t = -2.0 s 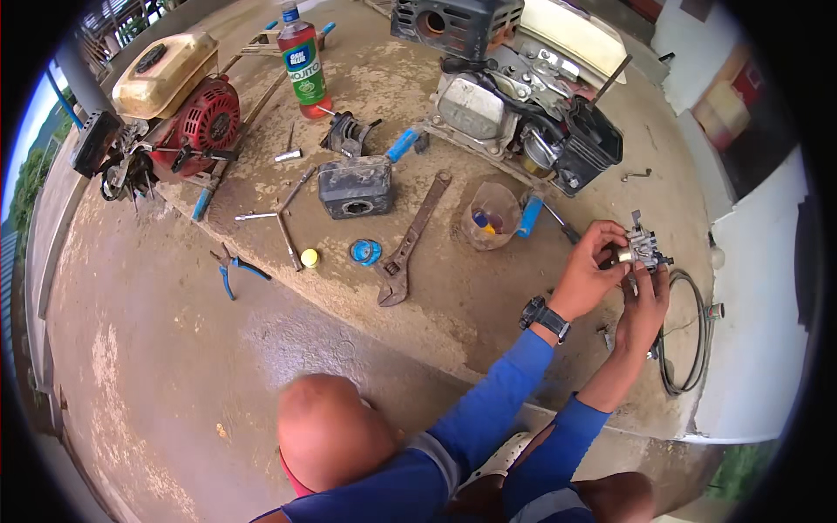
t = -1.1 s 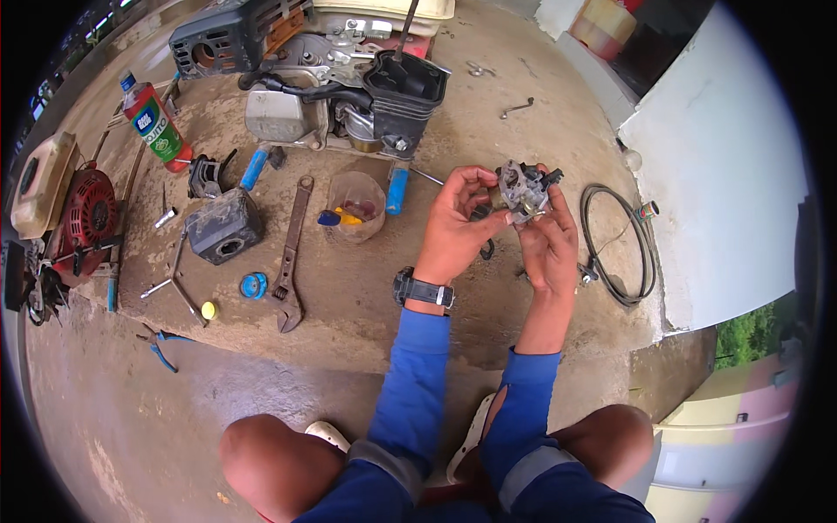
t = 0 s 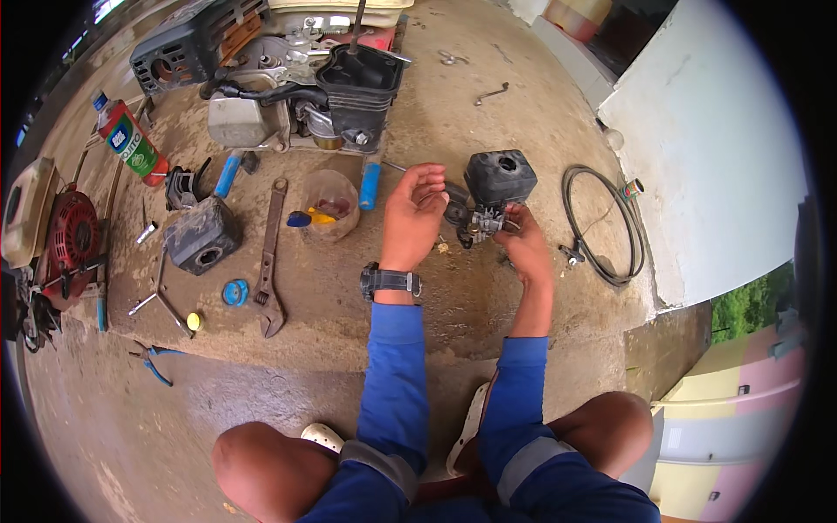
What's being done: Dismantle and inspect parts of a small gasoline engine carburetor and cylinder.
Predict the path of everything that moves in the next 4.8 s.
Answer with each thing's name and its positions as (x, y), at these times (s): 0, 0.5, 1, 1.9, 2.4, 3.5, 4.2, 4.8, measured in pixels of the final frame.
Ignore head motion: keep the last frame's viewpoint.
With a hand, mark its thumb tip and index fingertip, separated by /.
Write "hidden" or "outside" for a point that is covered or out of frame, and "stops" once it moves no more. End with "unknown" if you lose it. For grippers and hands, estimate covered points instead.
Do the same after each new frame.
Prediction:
silver carburetor with brass bowl: (487, 222) (486, 222) (486, 177) (638, 229) (717, 247) (668, 239) (536, 172) (484, 174)
left hand: (446, 194)/(442, 167) (453, 209)/(448, 182) (497, 196)/(480, 158) (651, 251)/(632, 206) (727, 261)/(717, 242) (687, 247)/(666, 210) (553, 201)/(504, 137) (488, 216)/(456, 139)
right hand: (497, 230)/(503, 204) (496, 232)/(504, 209) (518, 195)/(516, 156) (586, 481)/(585, 494) (581, 478)/(580, 491) (578, 484)/(572, 495) (630, 233)/(613, 208) (517, 176)/(499, 164)

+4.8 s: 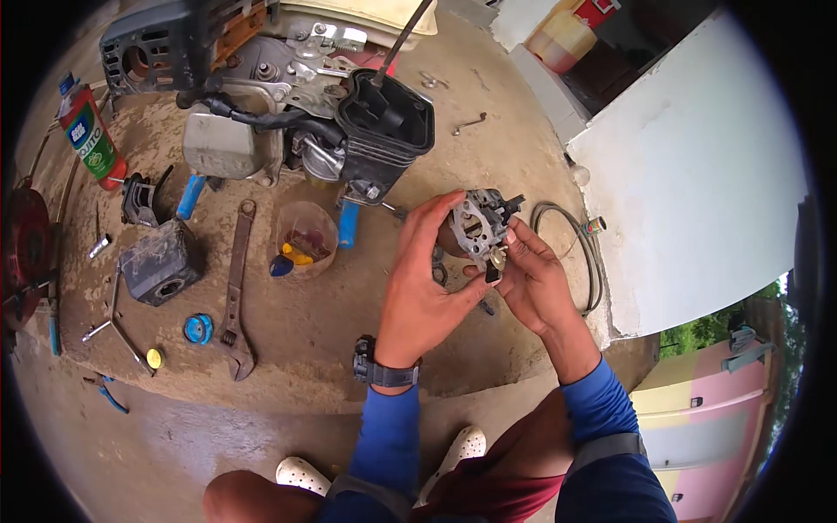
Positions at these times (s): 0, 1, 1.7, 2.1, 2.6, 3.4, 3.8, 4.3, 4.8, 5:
silver carburetor with brass bowl: (480, 226) (497, 227) (479, 226) (480, 227) (482, 227) (471, 232) (459, 230) (475, 250) (483, 252) (476, 244)
left hand: (482, 273)/(462, 192) (491, 257)/(471, 191) (420, 221)/(457, 197) (420, 222)/(456, 194) (426, 225)/(454, 194) (447, 255)/(442, 190) (434, 254)/(432, 192) (462, 262)/(446, 202) (476, 285)/(458, 207) (471, 280)/(454, 206)
right hand: (510, 229)/(491, 213) (537, 254)/(519, 228) (517, 266)/(514, 237) (518, 273)/(516, 238) (515, 274)/(517, 238) (499, 277)/(505, 237) (492, 280)/(499, 236) (477, 281)/(493, 224) (482, 282)/(494, 228) (480, 275)/(490, 222)

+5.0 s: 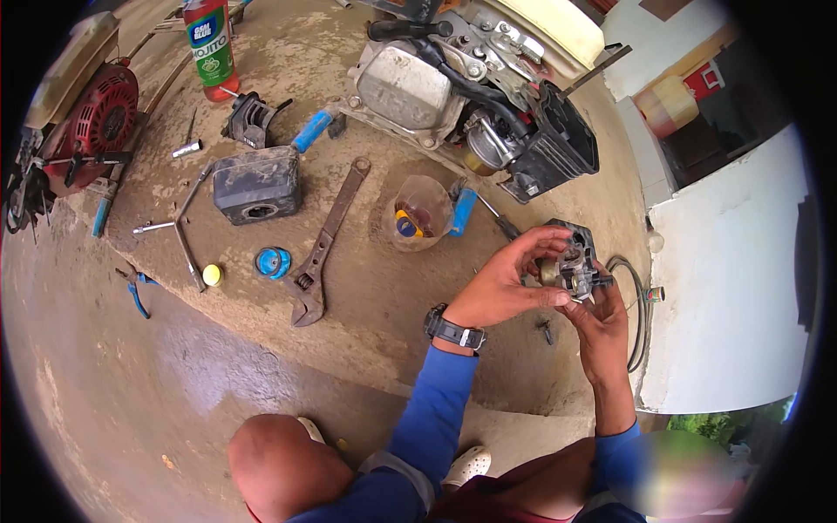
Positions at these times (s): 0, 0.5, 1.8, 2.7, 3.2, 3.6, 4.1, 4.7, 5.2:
silver carburetor with brass bowl: (573, 272) (568, 268) (561, 258) (564, 262) (550, 278) (545, 288) (540, 280) stops
left hand: (563, 302)/(567, 231) (557, 295)/(559, 228) (546, 292)/(545, 214) (542, 294)/(546, 213) (533, 272)/(532, 219) (510, 233)/(510, 212) (504, 226)/(506, 207) (499, 203)/(489, 181) (510, 194)/(525, 176)
right hand: (567, 301)/(586, 257) (560, 296)/(580, 253) (555, 294)/(588, 242) (554, 297)/(588, 246) (545, 297)/(561, 265) (545, 300)/(556, 286) (536, 287)/(559, 279) (542, 195)/(535, 194) (531, 176)/(525, 178)

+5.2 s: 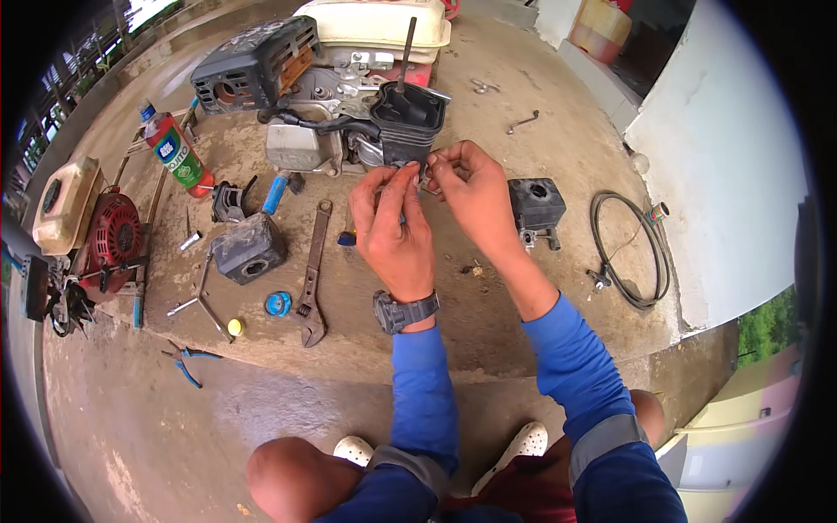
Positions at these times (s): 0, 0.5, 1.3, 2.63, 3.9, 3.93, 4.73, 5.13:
small silver nut: (404, 169) (402, 169) (426, 278) stops
left hand: (411, 181)/(409, 162) (410, 177)/(398, 171) (400, 192)/(388, 177) (423, 159)/(446, 168) (431, 157)/(456, 172) (427, 158)/(451, 174) (432, 262)/(422, 266) (429, 262)/(413, 268)
right hand: (432, 157)/(433, 160) (428, 154)/(432, 157) (438, 150)/(441, 153) (456, 149)/(455, 150) (466, 140)/(463, 152) (459, 144)/(457, 160) (448, 249)/(449, 245) (429, 187)/(446, 129)

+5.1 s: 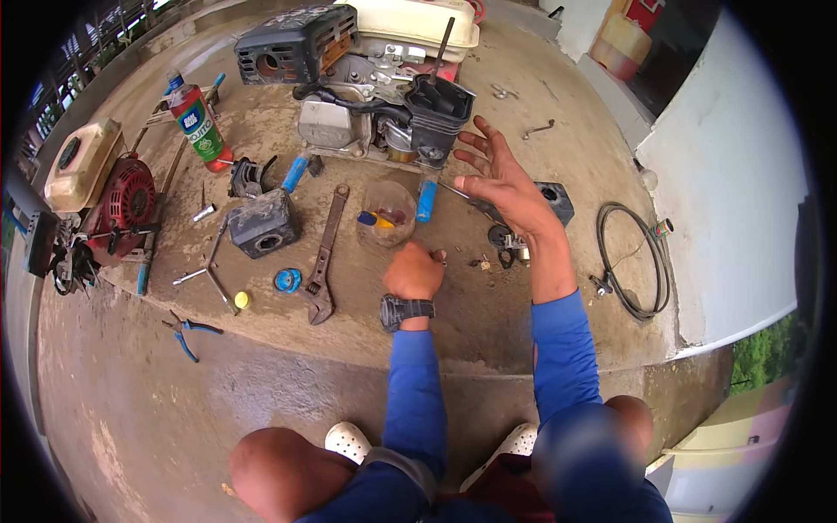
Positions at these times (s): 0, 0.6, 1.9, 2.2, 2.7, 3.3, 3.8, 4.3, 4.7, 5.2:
black air filter base with long stud: (438, 115) (440, 112) (445, 112) (471, 122) (524, 129) (552, 174) (568, 182) (572, 182) (573, 182) (564, 183)
left hand: (443, 254)/(427, 259) (449, 223)/(438, 230) (393, 127)/(399, 112) (394, 124)/(398, 111) (403, 134)/(399, 120) (410, 170)/(401, 136) (415, 174)/(405, 138) (402, 172)/(393, 155) stops
right hand: (453, 177)/(473, 126) (418, 142)/(464, 111) (422, 143)/(462, 111) (434, 151)/(477, 121) (482, 146)/(518, 129) (510, 190)/(541, 171) (529, 196)/(560, 180) (535, 196)/(563, 180) (536, 198)/(565, 183) (529, 204)/(560, 183)

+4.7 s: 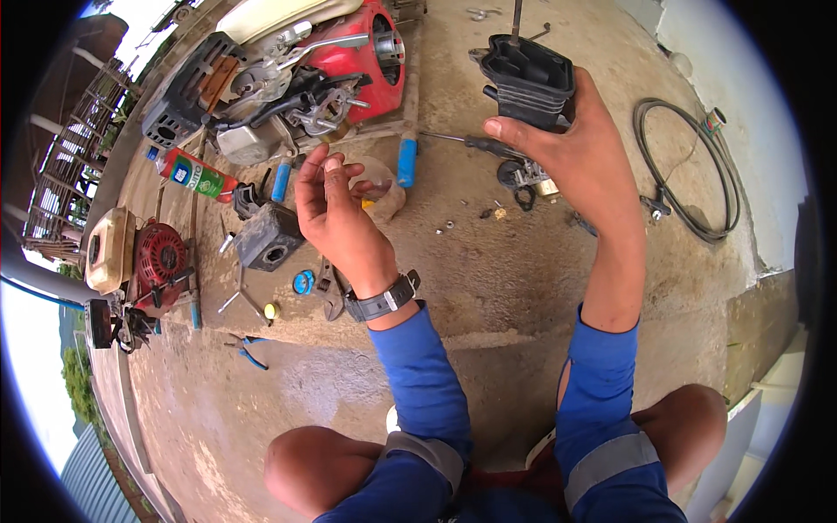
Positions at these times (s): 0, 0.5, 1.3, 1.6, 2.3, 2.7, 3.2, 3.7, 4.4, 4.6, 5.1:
black air filter base with long stud: (528, 82) (522, 89) (440, 232) (432, 241) (438, 245) stops
left hand: (332, 158)/(323, 145) (328, 159)/(320, 145) (311, 169)/(305, 155) (308, 170)/(303, 157) (284, 171)/(289, 152) (313, 136)/(331, 117) (325, 135)/(326, 116) (331, 127)/(344, 113) (334, 128)/(348, 113) (335, 124)/(351, 108) (344, 118)/(356, 105)
right hand: (488, 123)/(535, 88) (485, 133)/(532, 90) (456, 268)/(466, 207) (450, 276)/(458, 214) (403, 207)/(429, 127) (342, 126)/(395, 62) (337, 121)/(364, 60) (337, 114)/(381, 59) (344, 122)/(376, 66) (347, 118)/(378, 63) (375, 107)/(401, 54)

